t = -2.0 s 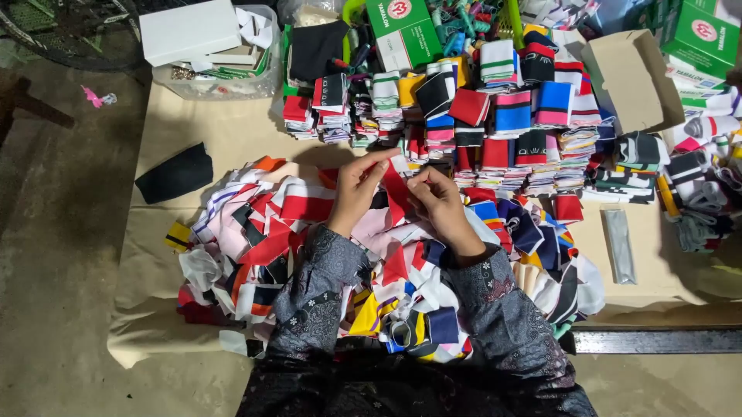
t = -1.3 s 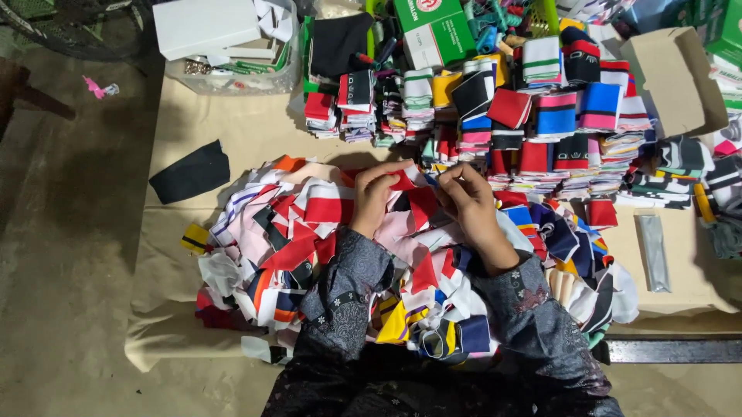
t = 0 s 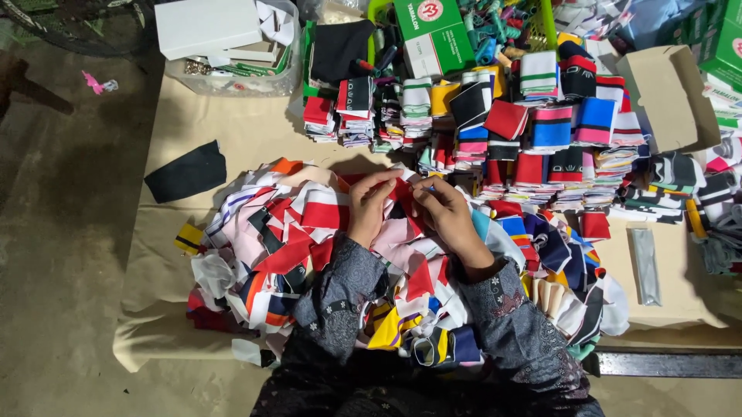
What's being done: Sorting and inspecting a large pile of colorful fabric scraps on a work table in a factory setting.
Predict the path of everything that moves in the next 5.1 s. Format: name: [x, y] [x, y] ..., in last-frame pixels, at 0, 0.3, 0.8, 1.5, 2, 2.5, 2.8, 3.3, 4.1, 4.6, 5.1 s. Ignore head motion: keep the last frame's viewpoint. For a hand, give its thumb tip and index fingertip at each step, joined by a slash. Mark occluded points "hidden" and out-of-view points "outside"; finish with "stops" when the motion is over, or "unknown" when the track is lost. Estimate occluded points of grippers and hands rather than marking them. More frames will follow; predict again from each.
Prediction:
left hand: [396, 178]/[399, 167] [399, 184]/[401, 170] [407, 186]/[409, 172] [403, 186]/[400, 164] [407, 190]/[403, 169] [412, 196]/[409, 174] [413, 197]/[410, 173] [413, 198]/[411, 173] [416, 203]/[412, 171] [407, 188]/[405, 168] [413, 196]/[405, 164]

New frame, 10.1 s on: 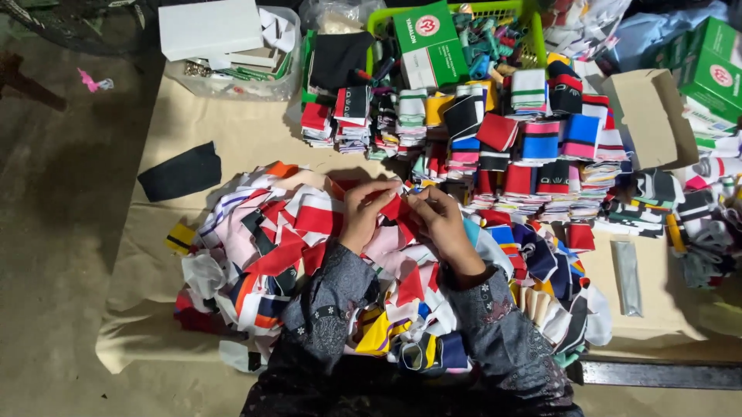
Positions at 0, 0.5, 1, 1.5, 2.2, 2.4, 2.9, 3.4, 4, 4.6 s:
left hand: [399, 192]/[399, 181] [395, 188]/[394, 175] [395, 191]/[397, 178] [391, 184]/[392, 170] [394, 186]/[395, 178] [393, 186]/[393, 179] [395, 189]/[397, 178] [398, 191]/[400, 177] [400, 190]/[401, 176] [386, 182]/[392, 174]

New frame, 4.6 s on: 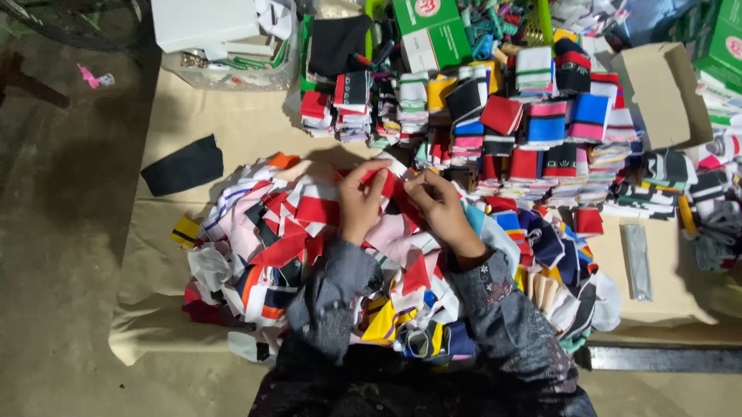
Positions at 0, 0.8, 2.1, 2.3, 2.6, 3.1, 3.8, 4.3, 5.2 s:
red and white fabric strip: [394, 186] [386, 207] stops
left hand: [385, 172]/[392, 163] [386, 179]/[397, 168] [406, 195]/[404, 166] [406, 194]/[403, 166] [407, 195]/[404, 167] [408, 196]/[406, 167] [397, 178]/[401, 164] [399, 183]/[397, 161] [410, 193]/[409, 167]

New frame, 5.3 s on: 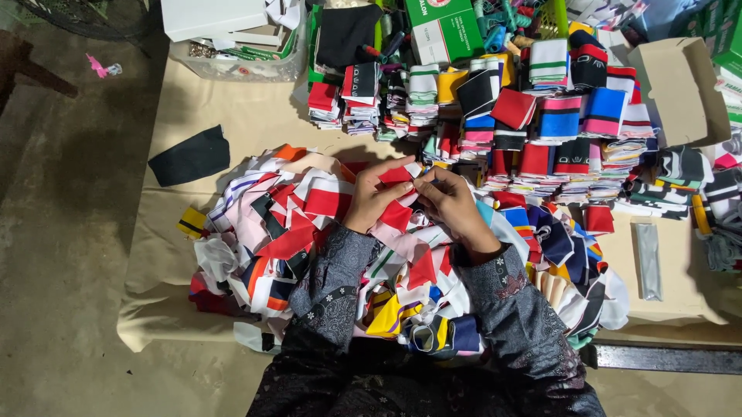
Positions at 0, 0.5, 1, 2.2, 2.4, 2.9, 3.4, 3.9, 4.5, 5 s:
left hand: [417, 186]/[417, 158] [399, 160]/[402, 147] [399, 172]/[403, 139] [407, 189]/[415, 154] [397, 184]/[404, 156] [402, 176]/[411, 159] [395, 210]/[409, 213] [400, 172]/[412, 165] [391, 175]/[390, 155] [391, 179]/[403, 177]
right hand: [415, 180]/[415, 186] [447, 186]/[462, 189] [424, 165]/[419, 160] [439, 170]/[432, 165] [420, 180]/[412, 177] [421, 183]/[411, 180] [428, 176]/[419, 171] [450, 165]/[432, 165] [421, 184]/[412, 192] [420, 170]/[409, 174]

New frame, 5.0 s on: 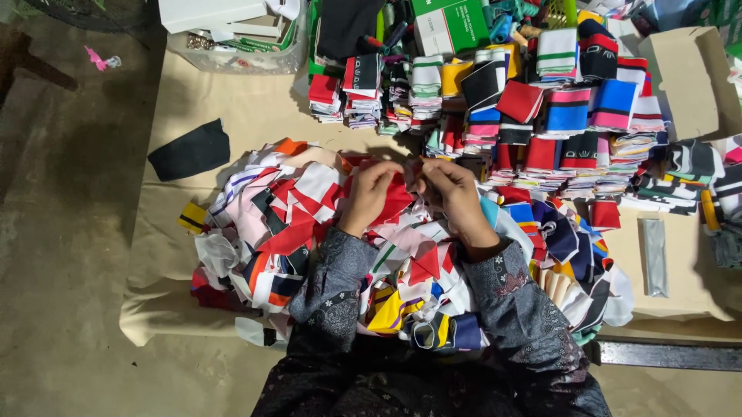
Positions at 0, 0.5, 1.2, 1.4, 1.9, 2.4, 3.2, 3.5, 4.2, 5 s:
left hand: [393, 172]/[405, 170] [384, 168]/[389, 163] [387, 178]/[391, 148] [386, 172]/[399, 149] [392, 168]/[391, 161] [397, 170]/[397, 156] [395, 171]/[393, 168] [396, 169]/[406, 167] [394, 166]/[398, 156] [390, 168]/[393, 151]
right hand: [423, 163]/[411, 166] [406, 185]/[399, 190] [410, 186]/[396, 178] [418, 176]/[407, 168] [416, 179]/[406, 172] stops

